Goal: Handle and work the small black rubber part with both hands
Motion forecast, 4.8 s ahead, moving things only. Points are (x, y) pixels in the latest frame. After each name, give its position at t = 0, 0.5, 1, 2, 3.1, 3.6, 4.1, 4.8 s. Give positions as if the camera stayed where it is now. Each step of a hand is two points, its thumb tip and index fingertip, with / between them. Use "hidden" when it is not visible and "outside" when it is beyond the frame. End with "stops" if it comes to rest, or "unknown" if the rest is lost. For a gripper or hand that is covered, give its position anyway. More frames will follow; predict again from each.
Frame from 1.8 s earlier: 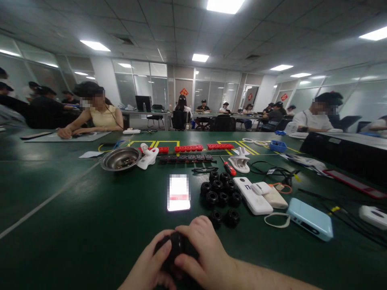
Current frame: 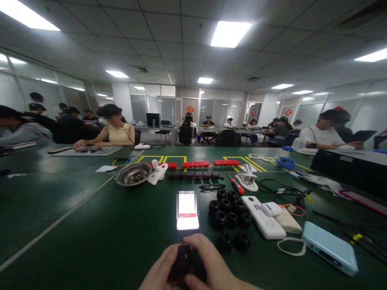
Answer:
left hand: (177, 244)/(184, 245) (180, 247)/(184, 248) (184, 254)/(183, 249) (185, 257)/(180, 246) (183, 259)/(178, 241) (188, 267)/(179, 244) (188, 268)/(180, 243) (179, 246)/(182, 245)
right hand: (188, 281)/(183, 240) (183, 289)/(184, 241) (185, 287)/(184, 241) outside/(183, 253) (185, 281)/(182, 254) (183, 279)/(184, 260) (187, 271)/(187, 261) (183, 286)/(180, 251)

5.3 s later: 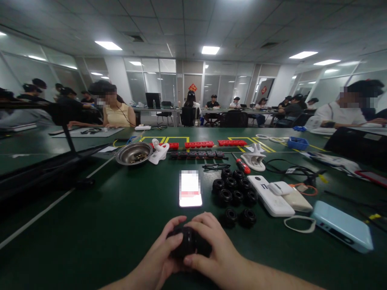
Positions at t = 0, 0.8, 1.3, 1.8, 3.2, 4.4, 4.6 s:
left hand: (184, 232)/(184, 221) (187, 238)/(184, 224) (189, 233)/(183, 225) (187, 233)/(185, 232) (189, 241)/(188, 226) (192, 248)/(187, 226) (190, 239)/(187, 227)
right hand: (183, 263)/(183, 235) (187, 258)/(193, 232) (189, 249)/(192, 228) (190, 260)/(189, 221) (191, 248)/(191, 235) (191, 238)/(192, 237) (191, 251)/(190, 232)

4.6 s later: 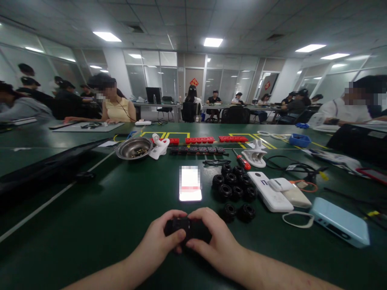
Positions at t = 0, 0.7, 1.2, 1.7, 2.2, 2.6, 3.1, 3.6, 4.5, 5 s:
black cylindrical threaded part: (186, 230) (185, 224) (181, 223) (182, 225) (182, 224) (182, 219) (186, 222) (185, 222) (184, 223) (182, 218)
left hand: (188, 231)/(186, 220) (186, 224)/(183, 217) (186, 227)/(182, 212) (188, 232)/(184, 217) (186, 232)/(185, 212) (186, 226)/(184, 211) (186, 224)/(185, 213) (184, 218)/(185, 216) (188, 228)/(187, 212) (184, 223)/(182, 211)
right hand: (190, 243)/(189, 224) (193, 237)/(189, 213) (193, 227)/(189, 221) (190, 231)/(191, 225) (193, 222)/(197, 233) (193, 221)/(193, 223) (192, 231)/(191, 208) (191, 237)/(188, 211) (192, 223)/(194, 225) (191, 223)/(192, 224)

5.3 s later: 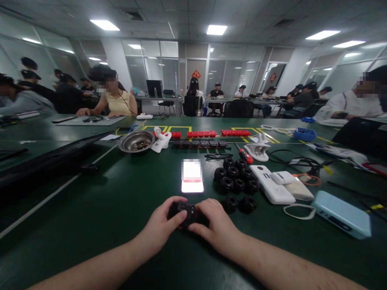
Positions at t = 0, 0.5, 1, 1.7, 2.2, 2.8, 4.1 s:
left hand: (187, 210)/(186, 202) (188, 212)/(188, 206) (190, 216)/(188, 202) (189, 215)/(189, 203) (186, 212)/(185, 204) (185, 213)/(184, 203) (189, 219)/(189, 205)
right hand: (189, 229)/(194, 218) (190, 223)/(195, 213) (194, 211)/(200, 223) (191, 215)/(200, 221) stops

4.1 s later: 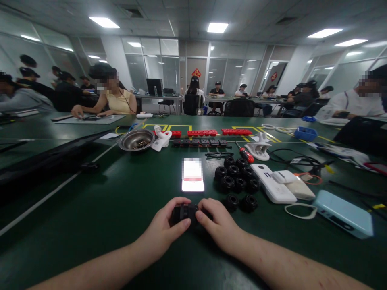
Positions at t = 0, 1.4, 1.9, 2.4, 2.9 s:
left hand: (190, 219)/(189, 205) (190, 216)/(190, 209) (188, 212)/(186, 204) (187, 210)/(188, 207) (189, 214)/(189, 210)
right hand: (194, 214)/(200, 219) (192, 218)/(202, 224) (192, 222)/(194, 210) (192, 228)/(192, 203) (191, 229)/(191, 209)

